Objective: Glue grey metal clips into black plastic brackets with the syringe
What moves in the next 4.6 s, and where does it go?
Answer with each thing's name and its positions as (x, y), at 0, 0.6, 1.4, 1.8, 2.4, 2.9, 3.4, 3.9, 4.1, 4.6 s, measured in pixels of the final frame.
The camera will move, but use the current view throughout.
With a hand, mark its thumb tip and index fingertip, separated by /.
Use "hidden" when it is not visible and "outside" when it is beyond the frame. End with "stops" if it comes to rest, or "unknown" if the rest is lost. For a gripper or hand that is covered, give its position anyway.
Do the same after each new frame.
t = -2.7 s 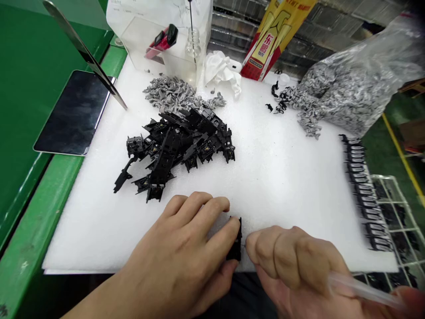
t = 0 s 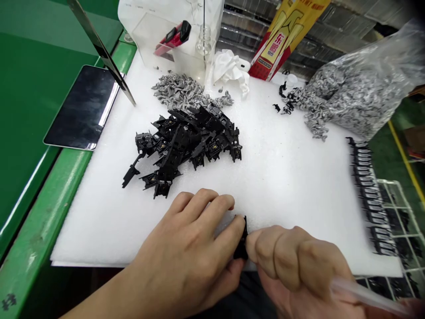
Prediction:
clear syringe with orange tip: (323, 279) (321, 281) (323, 284) (323, 285) (326, 287) (325, 286) (326, 286) (235, 181) (239, 176) (239, 176)
left hand: (239, 254)/(241, 227) (238, 253)/(241, 228) (239, 252)/(241, 227) (239, 251)/(241, 225) (242, 255)/(242, 225) (242, 255)/(241, 224) (240, 255)/(241, 225) (237, 251)/(233, 230) (228, 231)/(225, 229) (227, 226)/(220, 229)
right hand: (402, 279)/(325, 309) (417, 304)/(322, 306) unknown

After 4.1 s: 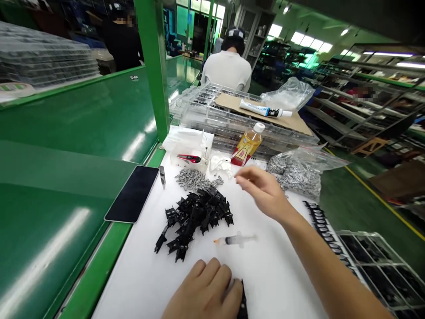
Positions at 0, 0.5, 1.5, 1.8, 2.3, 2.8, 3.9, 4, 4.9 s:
small grey metal clip: hidden (215, 174) (263, 286) (246, 298) (243, 295) hidden hidden hidden hidden
small grey metal clip: hidden hidden hidden hidden hidden hidden (259, 244) (260, 244) (255, 267)
left hand: (236, 295)/(233, 292) (234, 291)/(229, 292) (236, 313)/(241, 290) (239, 310)/(243, 290) (240, 312)/(240, 295) (233, 305)/(239, 285) (232, 310)/(239, 289) (232, 310)/(238, 290) (238, 316)/(241, 292)
right hand: (240, 180)/(235, 185) (214, 172)/(220, 174) (270, 286)/(266, 289) (256, 301)/(249, 308) (254, 298)/(247, 306) (288, 223)/(285, 225) (270, 246)/(258, 248) (266, 245)/(257, 244) (264, 268)/(257, 269)

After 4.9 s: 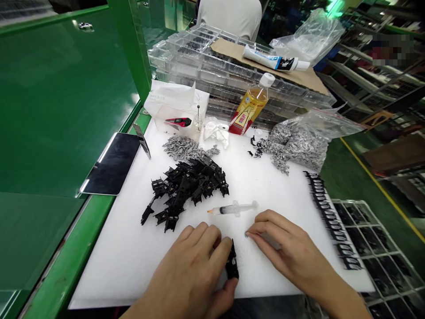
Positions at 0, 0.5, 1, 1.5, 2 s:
small grey metal clip: (247, 234) (247, 234) (232, 263) hidden hidden
left hand: (228, 277)/(232, 257) (232, 278)/(233, 253) (231, 277)/(231, 262) (230, 277)/(231, 262) (219, 272)/(238, 255)
right hand: (256, 235)/(250, 236) (254, 234)/(251, 238) (243, 268)/(235, 276) (243, 268)/(234, 278) (248, 260)/(238, 238)

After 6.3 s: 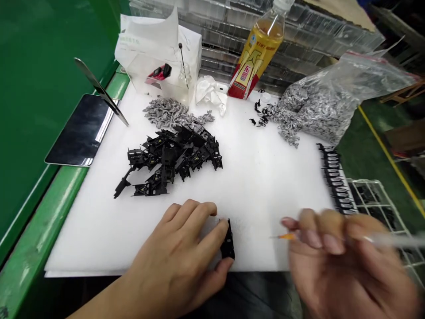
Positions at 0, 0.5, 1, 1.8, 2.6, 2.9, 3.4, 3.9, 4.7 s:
clear syringe with orange tip: (352, 239) (300, 250) (298, 253) (299, 257) (307, 269) (304, 266) (305, 269) (306, 271) (298, 272)
right hand: (378, 265)/(328, 267) (352, 226)/(305, 263) (357, 239)/(304, 272) (362, 261)/(309, 281) (373, 266)/(311, 290) (361, 253)/(309, 290) (345, 252)/(312, 288) (359, 262)/(308, 290) (351, 275)/(306, 305)

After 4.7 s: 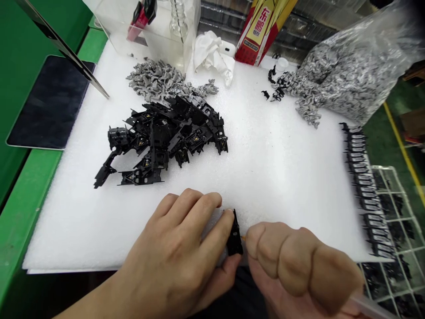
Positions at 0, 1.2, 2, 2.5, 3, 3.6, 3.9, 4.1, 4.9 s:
clear syringe with orange tip: (325, 282) (318, 264) (320, 271) (322, 275) (315, 284) (325, 284) (326, 283) (327, 284) (252, 140)
left hand: (233, 247)/(233, 218) (230, 247)/(233, 222) (231, 246)/(232, 220) (232, 249)/(232, 222) (230, 246)/(233, 219) (234, 249)/(232, 218) (234, 249)/(232, 218) (235, 250)/(233, 219) (227, 236)/(221, 217)
right hand: outside outside/(322, 287) outside/(325, 299) (392, 273)/(325, 297) (394, 291)/(320, 316) unknown

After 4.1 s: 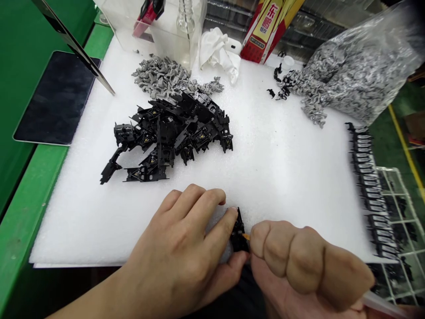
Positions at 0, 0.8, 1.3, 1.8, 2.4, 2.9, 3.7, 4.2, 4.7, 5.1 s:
clear syringe with orange tip: (333, 284) (260, 136) (265, 133) stops
small grey metal clip: hidden hidden (208, 82) (280, 187) (268, 198) (239, 232) hidden hidden hidden hidden
small grey metal clip: hidden hidden hidden hidden hidden hidden hidden (309, 95) (311, 123) (235, 239)
left hand: (241, 248)/(238, 217) (232, 234)/(225, 215) unknown

